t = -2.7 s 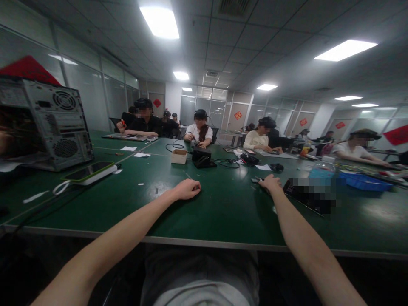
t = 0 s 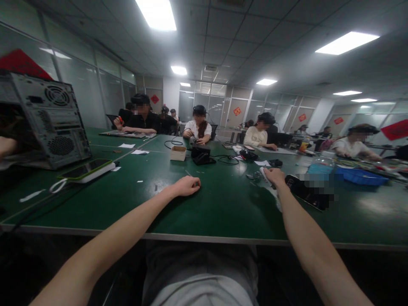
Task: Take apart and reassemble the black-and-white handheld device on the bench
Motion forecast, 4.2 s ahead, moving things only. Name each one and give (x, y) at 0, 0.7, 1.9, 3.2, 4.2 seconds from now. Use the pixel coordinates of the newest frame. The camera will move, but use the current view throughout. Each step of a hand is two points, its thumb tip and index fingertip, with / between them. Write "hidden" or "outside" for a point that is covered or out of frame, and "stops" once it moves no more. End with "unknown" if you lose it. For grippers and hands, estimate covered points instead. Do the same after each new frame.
black-and-white handheld device: (266, 177) (267, 177) (266, 178) (210, 190) (202, 194)
right hand: (263, 168)/(266, 173) (265, 168)/(267, 174) (263, 171)/(266, 177) (210, 181)/(211, 181) (208, 185)/(206, 185)

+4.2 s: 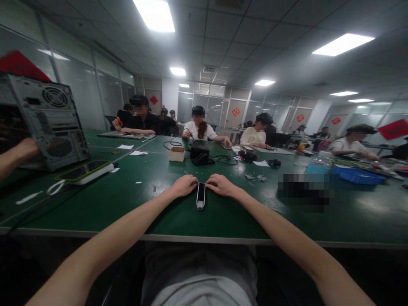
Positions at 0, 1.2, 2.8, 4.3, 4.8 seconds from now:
small silver metal parts: (255, 178) (255, 178) (235, 174) (224, 188) (224, 188)
right hand: (206, 185)/(205, 186) (211, 186)/(210, 187) (233, 169)/(232, 170) (230, 185)/(232, 186) (233, 184)/(231, 184)

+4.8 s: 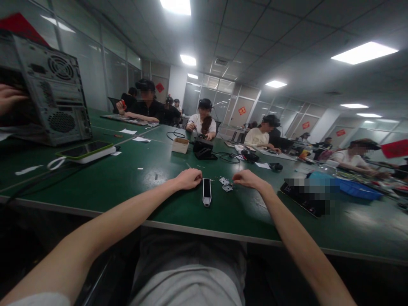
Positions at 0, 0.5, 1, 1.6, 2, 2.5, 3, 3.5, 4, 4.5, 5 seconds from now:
right hand: (235, 182)/(232, 181) (232, 183)/(232, 184) (233, 183)/(233, 184) (230, 175)/(230, 176) (217, 180)/(212, 180) (216, 183)/(212, 181) (212, 183)/(209, 181) (225, 177)/(222, 175) (231, 184)/(230, 185) (226, 177)/(223, 177) (217, 181)/(214, 181)

